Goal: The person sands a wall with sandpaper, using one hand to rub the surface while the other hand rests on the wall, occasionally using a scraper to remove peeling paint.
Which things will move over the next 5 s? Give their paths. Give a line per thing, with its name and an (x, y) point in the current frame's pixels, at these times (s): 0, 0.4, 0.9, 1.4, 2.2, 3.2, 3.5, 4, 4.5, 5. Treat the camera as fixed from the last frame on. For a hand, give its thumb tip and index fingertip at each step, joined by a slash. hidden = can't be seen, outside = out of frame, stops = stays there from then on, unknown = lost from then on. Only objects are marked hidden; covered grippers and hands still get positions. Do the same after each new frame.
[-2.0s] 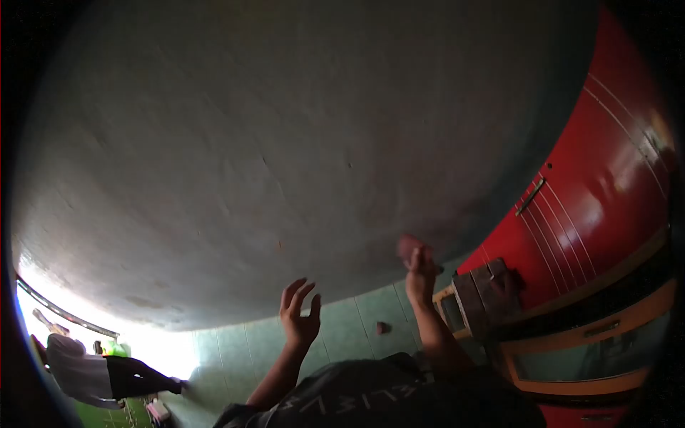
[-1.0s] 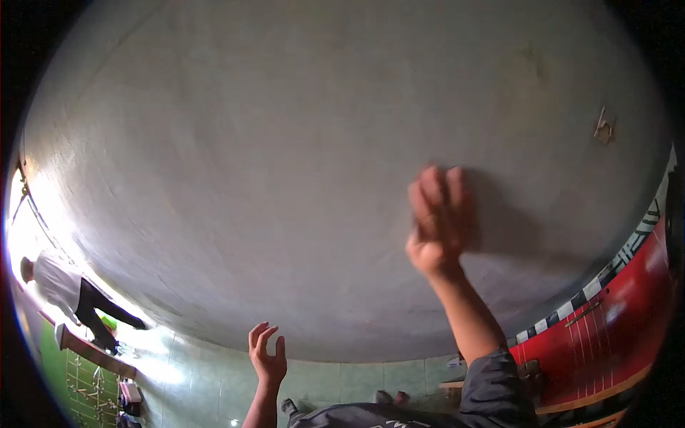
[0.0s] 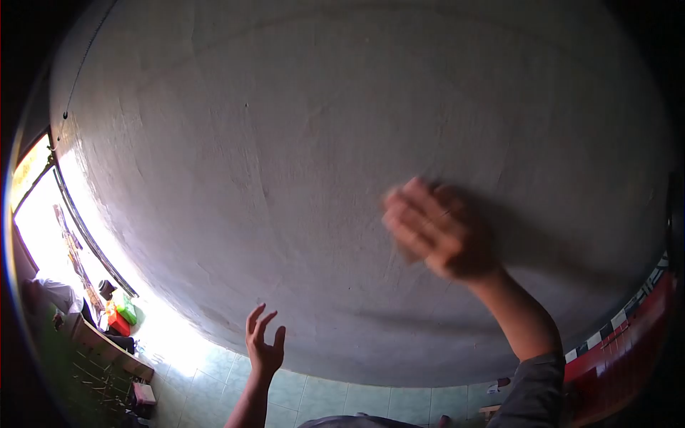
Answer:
reddish sandpaper with pale backing: (415, 219) (336, 174) (196, 145) (180, 206) (135, 164) (110, 180) (112, 187) (108, 182) (110, 165) (132, 200)
left hand: (282, 330)/(275, 314) (254, 304)/(233, 275) (185, 272)/(168, 247) (190, 283)/(174, 252) (144, 250)/(129, 225) (137, 250)/(131, 229) (137, 252)/(132, 231) (135, 256)/(130, 234) stops
right hand: (416, 229)/(400, 211) (335, 184)/(314, 168) (201, 168)/(184, 152) (187, 208)/(176, 198) (140, 165)/(129, 165) (112, 181)/(108, 175) (115, 193)/(109, 187) (112, 189)/(105, 182) (113, 170)/(110, 161) (137, 201)/(126, 198)

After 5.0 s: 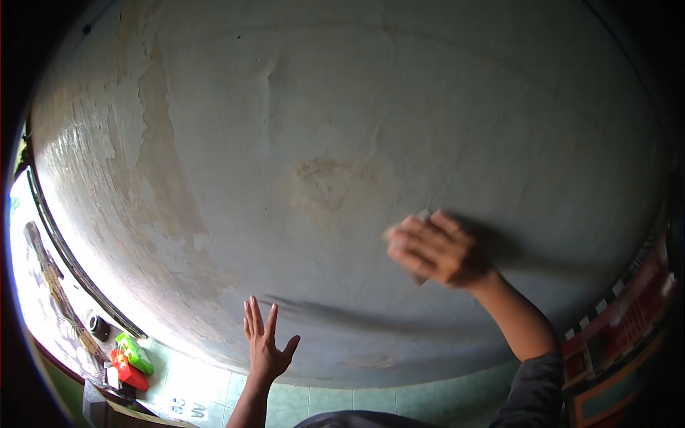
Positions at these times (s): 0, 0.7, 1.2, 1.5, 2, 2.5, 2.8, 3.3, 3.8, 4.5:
reddish sandpaper with pale backing: (417, 246) (306, 240) (196, 195) (158, 181) (159, 61) (268, 289) (320, 313) (391, 301) (341, 297) (278, 293)
left hand: (295, 340)/(275, 304) (198, 251)/(177, 209) (167, 257)/(146, 224) (173, 259)/(157, 233) unknown
right hand: (418, 246)/(394, 243) (307, 247)/(284, 246) (202, 198)/(183, 198) (168, 161)/(148, 161) (167, 84)/(148, 75) (266, 291)/(259, 274) (306, 319)/(317, 304) (373, 301)/(385, 290) (326, 302)/(329, 289) (264, 299)/(275, 284)

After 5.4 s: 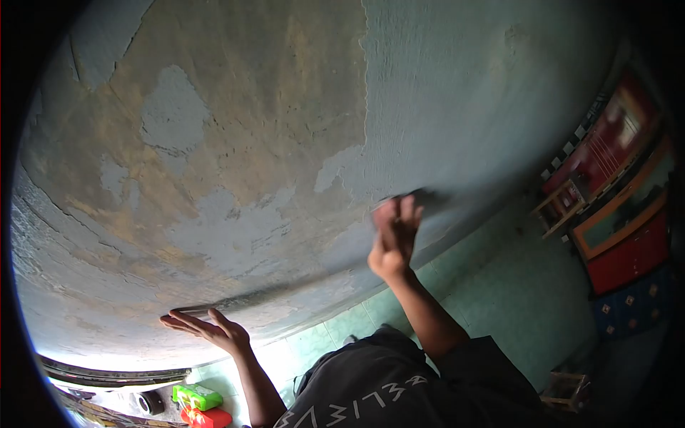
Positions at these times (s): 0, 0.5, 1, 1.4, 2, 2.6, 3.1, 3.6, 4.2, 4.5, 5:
reddish sandpaper with pale backing: (396, 212) (398, 218) (431, 220) (442, 214) (469, 200) (510, 175) (524, 162) (528, 160) (542, 151) (534, 156) (545, 152)
right hand: (377, 229)/(379, 206) (387, 235)/(392, 212) (424, 227)/(432, 210) (437, 215)/(442, 203) (467, 198)/(475, 189) (508, 175)/(512, 169) (525, 161)/(526, 158) (529, 157)/(531, 155) (544, 148)/(540, 148) (538, 150)/(540, 147) (545, 149)/(545, 148)

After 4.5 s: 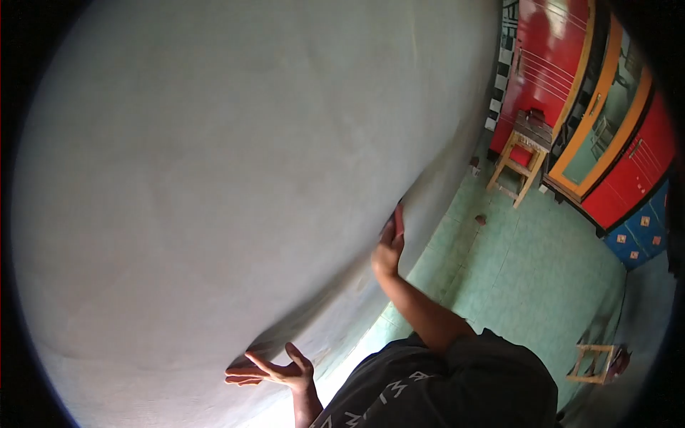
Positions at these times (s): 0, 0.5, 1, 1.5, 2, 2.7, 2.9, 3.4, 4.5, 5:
reddish sandpaper with pale backing: (392, 223) (424, 183) (430, 165) (423, 168) (390, 217) (360, 319) (368, 287) (294, 346) (226, 427) outside
left hand: (287, 344)/(240, 354) (325, 291)/(275, 311) (328, 280)/(287, 299) (336, 285)/(286, 299) (256, 367)/(217, 386) (244, 416)/(213, 424) (253, 427)/outside outside outside unknown
right hand: (395, 208)/(404, 192) (421, 182)/(425, 171) (428, 164)/(433, 150) (418, 180)/(422, 160) (384, 232)/(388, 209) (360, 326)/(361, 320) (370, 291)/(369, 288) (278, 351)/(290, 354) (220, 427)/(224, 426) outside

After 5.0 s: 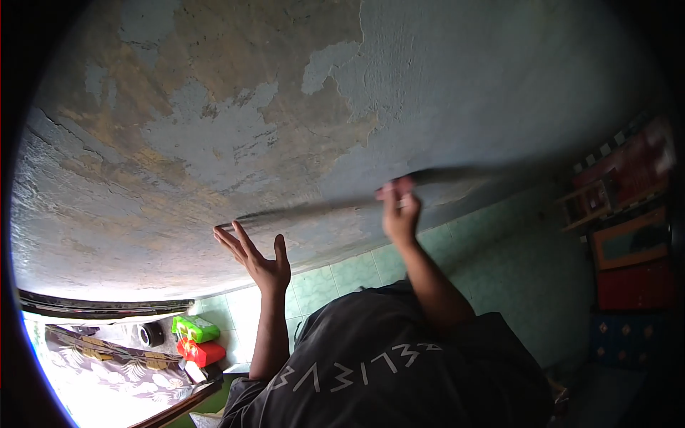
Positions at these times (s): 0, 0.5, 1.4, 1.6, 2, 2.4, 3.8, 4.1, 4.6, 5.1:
reddish sandpaper with pale backing: (395, 189) (359, 200) (550, 146) (510, 166) (548, 152) (577, 144) (571, 143) (579, 141) (582, 139) (584, 137)
right hand: (387, 185)/(385, 192) (351, 199)/(352, 203) (552, 142)/(547, 144) (515, 162)/(509, 160) (553, 150)/(553, 153) (580, 143)/(578, 142) (574, 144)/(573, 141) (582, 140)/(578, 140) stops

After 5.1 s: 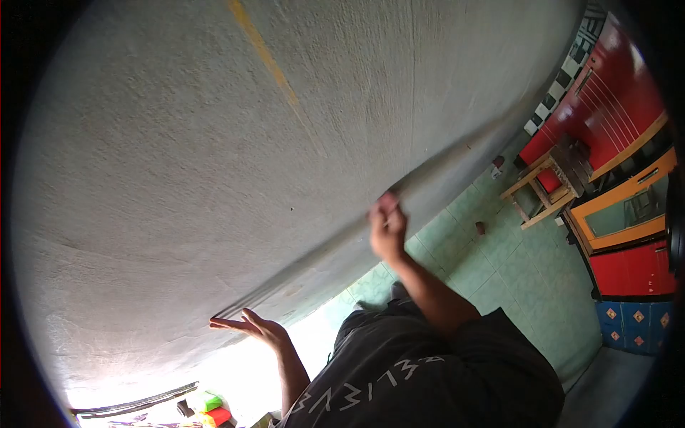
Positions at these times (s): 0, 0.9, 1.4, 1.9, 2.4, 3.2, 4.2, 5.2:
reddish sandpaper with pale backing: (385, 205) (441, 162) (425, 173) (396, 199) (336, 245) (273, 296) (362, 219) (478, 142)
right hand: (375, 207)/(375, 207) (436, 159)/(433, 158) (420, 167)/(416, 168) (400, 187)/(391, 192) (334, 236)/(335, 227) (271, 288)/(275, 285) (356, 224)/(359, 222) (476, 135)/(473, 132)

